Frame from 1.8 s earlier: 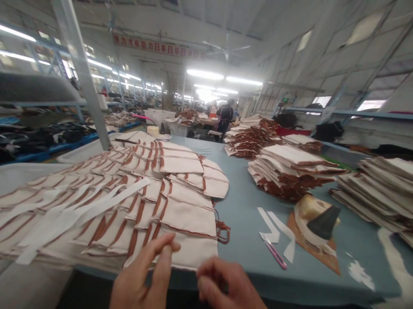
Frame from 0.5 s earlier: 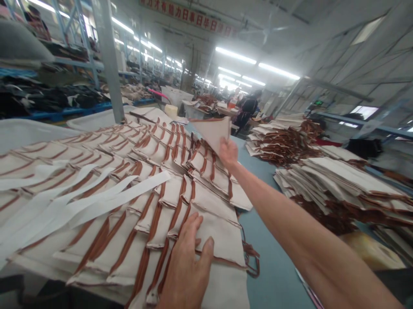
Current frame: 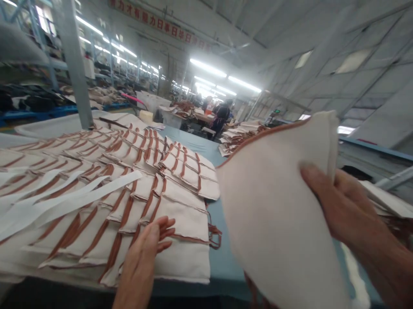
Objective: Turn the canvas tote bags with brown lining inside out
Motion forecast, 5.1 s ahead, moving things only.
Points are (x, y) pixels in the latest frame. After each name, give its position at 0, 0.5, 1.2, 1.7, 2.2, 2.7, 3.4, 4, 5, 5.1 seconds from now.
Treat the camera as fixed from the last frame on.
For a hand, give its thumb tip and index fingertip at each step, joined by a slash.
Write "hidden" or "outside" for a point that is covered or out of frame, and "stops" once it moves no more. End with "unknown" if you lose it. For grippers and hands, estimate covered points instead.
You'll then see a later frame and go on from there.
left hand: (154, 221)/(166, 218) outside outside outside outside outside outside outside outside outside

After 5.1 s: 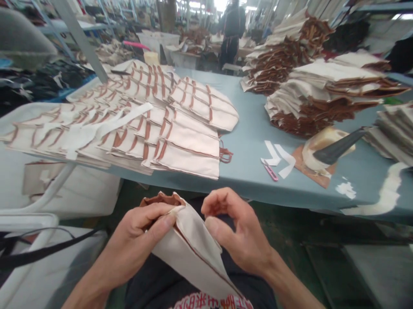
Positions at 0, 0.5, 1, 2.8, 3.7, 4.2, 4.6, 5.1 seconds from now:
canvas tote bag with brown lining: (187, 247) (182, 258) (195, 258) (189, 250) (183, 244) (195, 249) (195, 252) (196, 256)
left hand: (178, 213)/(183, 227) (180, 223)/(182, 246) (182, 213)/(185, 226) (174, 218)/(167, 243) (171, 215)/(178, 229) (193, 209)/(186, 239) (191, 210)/(170, 238) (188, 213)/(179, 241)
right hand: (204, 221)/(203, 211) (176, 235)/(168, 224) (190, 220)/(211, 221) (189, 228)/(203, 237) (176, 223)/(200, 227) (195, 222)/(214, 232) (185, 216)/(203, 233) (186, 216)/(206, 232)

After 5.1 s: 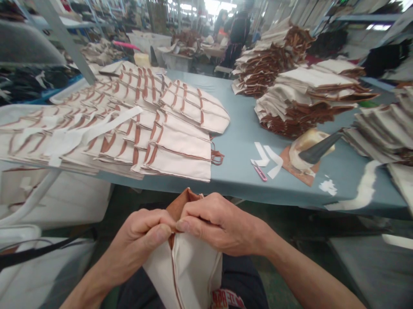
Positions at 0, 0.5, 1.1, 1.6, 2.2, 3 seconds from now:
canvas tote bag with brown lining: (185, 262) (182, 266) (192, 267) (193, 258) (191, 251) (190, 247)
left hand: (177, 219)/(169, 248) (174, 225)/(170, 244) (187, 230)/(168, 267) (176, 206)/(172, 246) (174, 217)/(163, 241) (174, 210)/(166, 230)
right hand: (174, 222)/(195, 237) (176, 221)/(190, 235) (177, 239)/(200, 236) (181, 222)/(201, 224) (168, 214)/(196, 217) (173, 199)/(186, 216)

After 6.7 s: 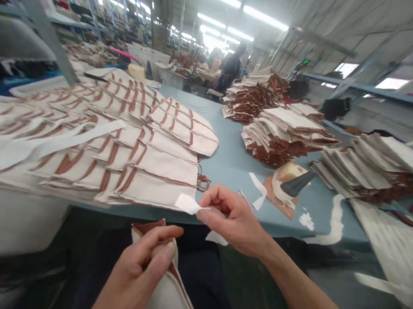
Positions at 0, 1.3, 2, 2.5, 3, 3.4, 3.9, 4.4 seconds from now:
short white fabric strip: (197, 211) outside (151, 289) (150, 291) (159, 301) (159, 306) outside (147, 308)
right hand: (192, 214)/(202, 212) outside (148, 285)/(147, 283) (152, 275)/(152, 284) (158, 283)/(163, 294) (161, 295)/outside (156, 307)/outside (158, 290)/outside

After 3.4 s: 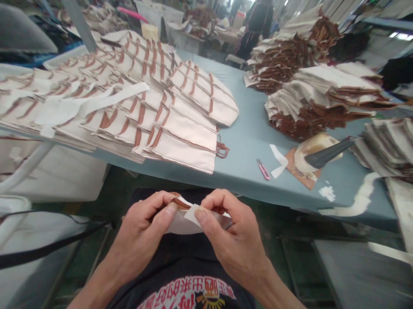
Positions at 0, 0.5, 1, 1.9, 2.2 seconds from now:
canvas tote bag with brown lining: (182, 219) (183, 237) (183, 234) (177, 220) (176, 221)
short white fabric strip: (194, 215) (193, 219) (185, 215) (188, 216) (192, 222)
left hand: (177, 203)/(183, 216) (178, 203)/(184, 228) unknown

